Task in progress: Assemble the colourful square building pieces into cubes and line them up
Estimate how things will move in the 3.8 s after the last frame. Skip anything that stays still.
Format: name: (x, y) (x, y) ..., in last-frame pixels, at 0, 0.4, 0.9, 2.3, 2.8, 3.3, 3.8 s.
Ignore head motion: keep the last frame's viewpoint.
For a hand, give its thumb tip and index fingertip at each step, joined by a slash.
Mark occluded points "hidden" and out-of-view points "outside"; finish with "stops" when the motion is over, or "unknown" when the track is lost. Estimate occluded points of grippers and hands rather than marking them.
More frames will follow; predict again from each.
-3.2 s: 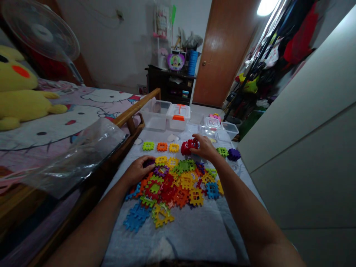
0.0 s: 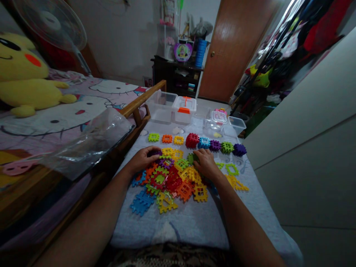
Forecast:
olive green square piece: (191, 158) (199, 156) (204, 165) (206, 169) (204, 167) stops
right hand: (195, 161)/(192, 154) (202, 155)/(200, 155) (203, 169)/(203, 163) (207, 177)/(202, 162) (207, 175)/(203, 163) stops

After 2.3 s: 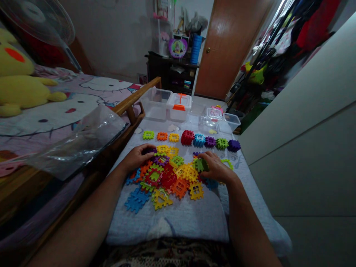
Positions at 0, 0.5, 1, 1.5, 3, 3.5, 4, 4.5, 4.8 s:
olive green square piece: (201, 165) (199, 163) (199, 163) (199, 162) (221, 142) stops
right hand: (202, 173)/(197, 158) (202, 171)/(198, 159) (201, 170)/(198, 158) (201, 170)/(198, 158) (221, 149)/(220, 135) (220, 147)/(217, 135) (230, 138)/(233, 126) (200, 164)/(196, 159) (197, 165)/(194, 165)

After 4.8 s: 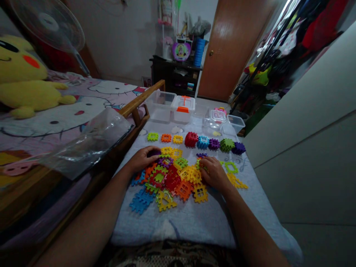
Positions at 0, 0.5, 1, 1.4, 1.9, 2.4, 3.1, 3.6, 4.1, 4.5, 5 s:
lime green square piece: (200, 165) (202, 166) (202, 168) (212, 163) (220, 161) (212, 168) (212, 168) (212, 168) (212, 168) (212, 165) (205, 163)
lime green square frame piece: (231, 168) (231, 168) (231, 168) (231, 168) (231, 167) (231, 167) (226, 161) (219, 164) (214, 165) (212, 163) (204, 162)
left hand: (162, 156)/(161, 152) (161, 158)/(162, 154) (161, 158)/(162, 154) (161, 157)/(161, 154) (161, 156)/(160, 152) (160, 156)/(159, 151) (160, 155)/(158, 150) (160, 154)/(158, 150) (172, 157)/(173, 150) (205, 171)/(209, 157) (201, 169)/(202, 157)
right hand: (202, 168)/(199, 167) (210, 166)/(205, 163) (202, 174)/(200, 163) (212, 168)/(210, 157) (221, 166)/(219, 155) (236, 165)/(235, 161) (230, 162)/(230, 161) (217, 169)/(216, 162) (213, 173)/(210, 158) (210, 171)/(209, 153) (206, 171)/(209, 151)

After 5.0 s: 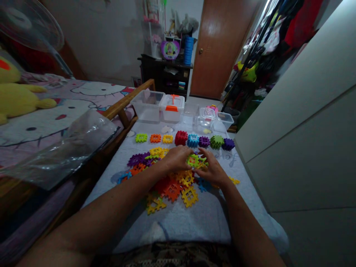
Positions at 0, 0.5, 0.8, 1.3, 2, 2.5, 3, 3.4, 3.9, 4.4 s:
lime green square piece: (194, 161) (141, 133) (141, 135) stops
lime green square frame piece: (194, 159) (140, 130) (141, 133) stops
yellow square pieces: (159, 153) (159, 153) (159, 153) (159, 153) (159, 153) (166, 154) (177, 156) (179, 158) (178, 158) (169, 154)
left hand: (191, 167)/(192, 155) (143, 138)/(140, 129) (140, 141)/(141, 132) (140, 144)/(144, 135) (150, 151)/(153, 146) (161, 161)/(164, 153) (169, 164)/(177, 162) (181, 164)/(181, 156) (178, 164)/(182, 152) (165, 159)/(168, 149)
right hand: (195, 169)/(198, 149) (202, 162)/(201, 153) (202, 162)/(200, 155) (202, 162)/(200, 156) (202, 162)/(200, 156) stops

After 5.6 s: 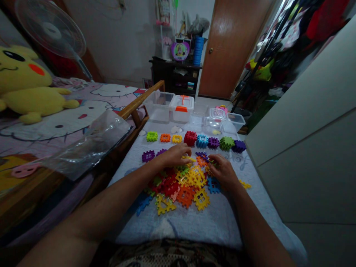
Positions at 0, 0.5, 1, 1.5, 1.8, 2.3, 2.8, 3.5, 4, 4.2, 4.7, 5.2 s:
yellow square pieces: (187, 158) (186, 159) (187, 159) (190, 161) (191, 161) (191, 157) (190, 156) (190, 155) (186, 151) (177, 138) stops
left hand: (189, 161)/(189, 157) (178, 163)/(183, 153) (178, 162)/(188, 150) (188, 166)/(192, 158) (187, 167)/(190, 159) (189, 164)/(189, 155) (189, 160)/(190, 153) (187, 160)/(189, 154) (183, 158)/(186, 148) (175, 146)/(176, 137) (177, 146)/(179, 137) (176, 146)/(179, 139)

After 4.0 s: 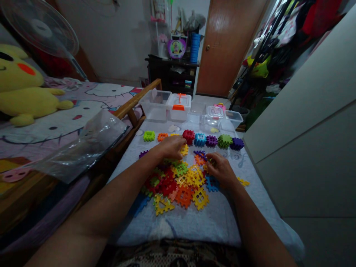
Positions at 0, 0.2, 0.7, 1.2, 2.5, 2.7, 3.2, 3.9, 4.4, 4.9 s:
yellow square pieces: (184, 150) (174, 137) (177, 136) (177, 137) (174, 138) stops
lime green window piece: (181, 168) (181, 168) (181, 168) (181, 168) (181, 168) (181, 168) (180, 169) (196, 162) (198, 161) (199, 160)
left hand: (181, 157)/(184, 147) (172, 145)/(174, 136) (175, 145)/(177, 136) (174, 145)/(177, 138) (155, 175)/(158, 162) (155, 194)/(160, 169) (162, 186)/(167, 166) (163, 177)/(167, 164) (163, 174)/(174, 171) (164, 169)/(167, 167)
right hand: (209, 164)/(204, 158) (209, 164)/(205, 158) (209, 164)/(205, 158) (209, 163)/(205, 158) (185, 176)/(181, 168) (186, 174)/(185, 171) (184, 176)/(178, 164) (196, 169)/(195, 157) stops

